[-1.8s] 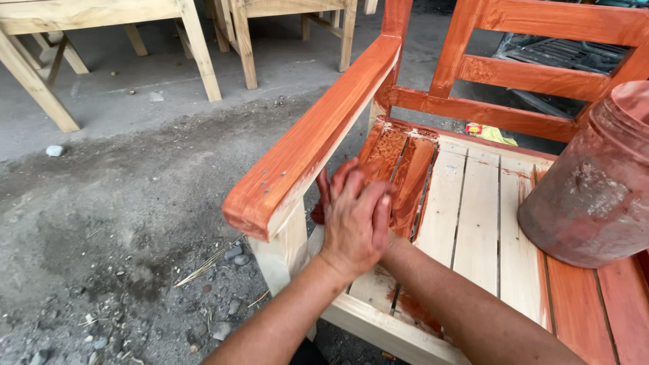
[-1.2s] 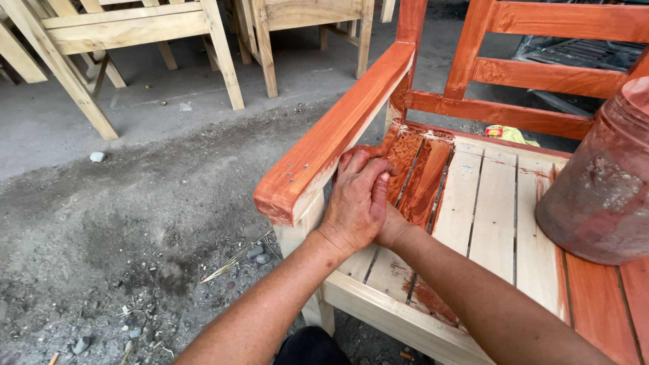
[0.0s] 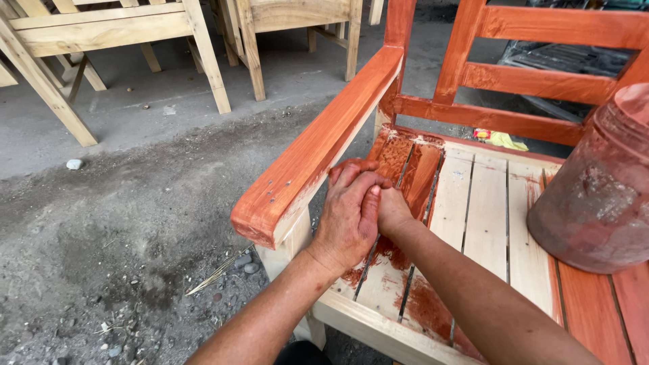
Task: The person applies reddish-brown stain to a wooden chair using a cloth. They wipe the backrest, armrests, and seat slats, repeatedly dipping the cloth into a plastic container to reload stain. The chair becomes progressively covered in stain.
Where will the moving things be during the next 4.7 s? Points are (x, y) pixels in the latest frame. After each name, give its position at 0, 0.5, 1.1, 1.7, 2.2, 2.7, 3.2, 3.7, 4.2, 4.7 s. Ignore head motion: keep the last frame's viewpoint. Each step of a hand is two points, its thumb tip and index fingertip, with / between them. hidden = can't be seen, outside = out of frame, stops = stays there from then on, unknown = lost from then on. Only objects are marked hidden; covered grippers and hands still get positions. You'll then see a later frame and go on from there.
reddish-brown stain-soaked cloth: (352, 277) (351, 273) (347, 277) (342, 280) (340, 281) (328, 249) (317, 219) (324, 221) (330, 201) (344, 155)
left hand: (375, 188)/(383, 184) (373, 188)/(380, 184) (370, 190)/(378, 186) (369, 187)/(377, 184) (373, 187)/(381, 186) (396, 200)/(402, 194) (416, 199)/(418, 193) (433, 208)/(439, 202) (445, 238)/(451, 216) (394, 270)/(405, 253)
right hand: (358, 200)/(361, 197) (352, 265)/(343, 255) (367, 186)/(368, 174) (332, 283)/(326, 275) (332, 282)/(325, 273) (327, 266)/(321, 254) (308, 235)/(302, 220) (323, 223)/(313, 206) (336, 184)/(349, 156) (354, 144)/(371, 108)

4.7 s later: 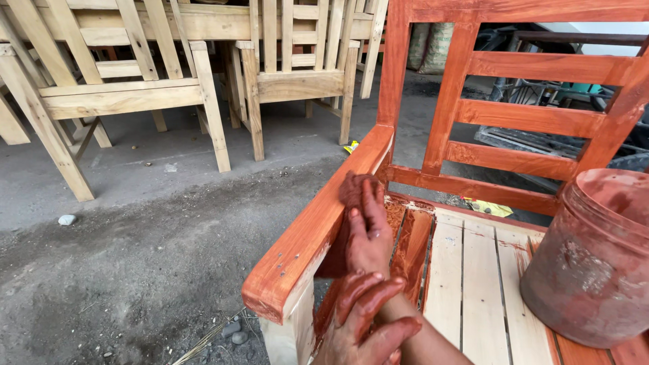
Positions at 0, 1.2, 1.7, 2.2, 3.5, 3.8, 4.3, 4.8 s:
reddish-brown stain-soaked cloth: (343, 221) (394, 159) (369, 188) (332, 224) (328, 260) (305, 272) (341, 224) (310, 281)
left hand: (396, 343)/(406, 324) (400, 312)/(395, 307) (407, 348)/(426, 318) outside/(508, 346) outside/(517, 335) (482, 357)/(512, 323) (476, 347)/(506, 317) (485, 348)/(516, 318)
right hand: (353, 211)/(368, 179) (397, 140)/(399, 127) (372, 169)/(376, 149) (335, 224)/(341, 198) (333, 245)/(335, 224) (316, 294)/(310, 267) (341, 236)/(339, 211) (314, 301)/(314, 272)

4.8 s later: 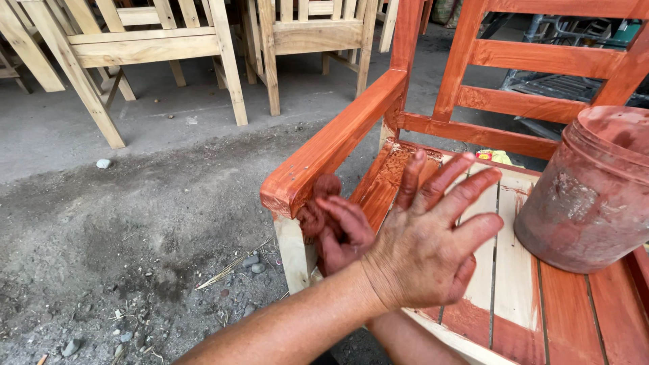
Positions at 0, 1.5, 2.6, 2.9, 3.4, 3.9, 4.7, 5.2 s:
reddish-brown stain-soaked cloth: (318, 207) (316, 284) hidden hidden (397, 113) (405, 113) (353, 161) (305, 184)
left hand: (463, 251)/(491, 225) (409, 180)/(420, 172) (347, 138)/(370, 96) (379, 161)/(398, 128) (400, 207)/(414, 176) (417, 212)/(418, 205) (421, 242)/(448, 218) (438, 231)/(470, 198)
right hand: (322, 224)/(322, 199) (325, 236)/(334, 219) (358, 163)/(364, 152) (353, 155)/(356, 147) (398, 84)/(406, 77) (410, 78)/(413, 69) (359, 130)/(357, 120) (317, 200)/(322, 168)

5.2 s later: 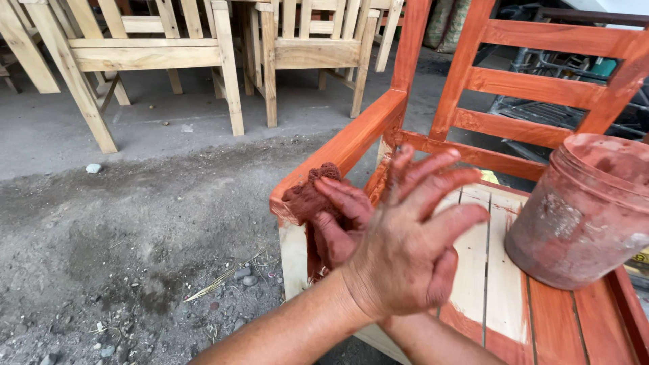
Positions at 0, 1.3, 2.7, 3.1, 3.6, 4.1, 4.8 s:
reddish-brown stain-soaked cloth: (309, 197) (410, 280) (369, 253) (388, 218) (412, 183) (395, 204) (340, 246)
left hand: (442, 247)/(474, 217) (402, 302)/(409, 283) (377, 278)/(385, 248) (402, 236)/(406, 213) (427, 199)/(431, 177) (404, 215)/(415, 201) (365, 255)/(356, 233)
right hand: (320, 214)/(327, 183) (463, 218)/(458, 209) (429, 291)/(435, 266) (443, 314)/(444, 281) (450, 332)/(444, 281) (446, 320)/(441, 274) (446, 316)/(448, 288)

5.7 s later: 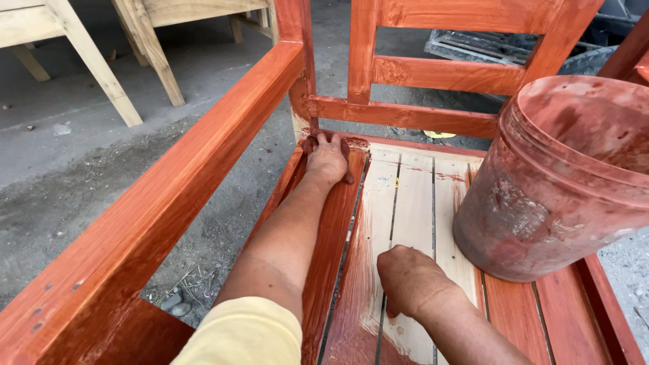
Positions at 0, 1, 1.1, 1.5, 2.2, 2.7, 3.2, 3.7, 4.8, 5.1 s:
reddish-brown stain-soaked cloth: (327, 150) (311, 151) (310, 146) (307, 167) (336, 177) (329, 172) (325, 171) (332, 170) (346, 185) (342, 174)
left hand: (344, 157)/(336, 134) (337, 144)/(326, 142) (334, 135)/(325, 133) (340, 158)/(331, 168) (336, 164)/(332, 160) (310, 144)/(306, 140) (313, 152)/(301, 136) (313, 140)/(304, 136) (354, 179)/(352, 157) (357, 169)/(352, 149)
right hand: (396, 315)/(395, 289) (392, 304)/(394, 284) (391, 303)/(393, 284) (392, 301)/(393, 284) (386, 301)/(388, 281) (388, 298)/(388, 282) (389, 290)/(383, 280) (386, 281)/(384, 282) (389, 291)/(382, 276) (391, 296)/(383, 277)

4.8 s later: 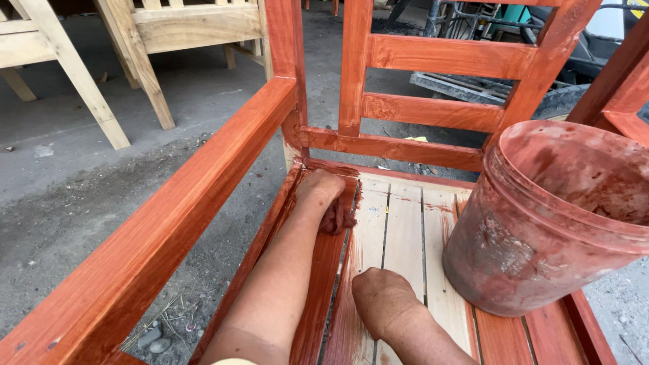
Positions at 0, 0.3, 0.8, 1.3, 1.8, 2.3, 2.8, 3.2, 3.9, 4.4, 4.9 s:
reddish-brown stain-soaked cloth: (336, 212) (333, 201) (353, 191) (355, 191) (329, 208) (327, 189) (325, 177) (302, 225) (299, 350) (271, 343) (295, 279)
left hand: (344, 206)/(342, 184) (347, 196)/(342, 176) (342, 159)/(319, 154) (346, 172)/(319, 147) (352, 190)/(333, 168) (327, 176)/(330, 162) (327, 188)/(321, 168) (304, 236)/(304, 220) (283, 364)/(302, 361) outside/(284, 360) (280, 273)/(292, 270)
right hand: (381, 325)/(373, 308) (382, 331)/(374, 309) (383, 326)/(376, 313) (382, 323)/(375, 306) (379, 330)/(375, 309) (376, 320)/(368, 307) (380, 309)/(375, 311) (373, 314)/(377, 301) (376, 315)/(373, 277) (377, 312)/(374, 273) (379, 329)/(377, 297)

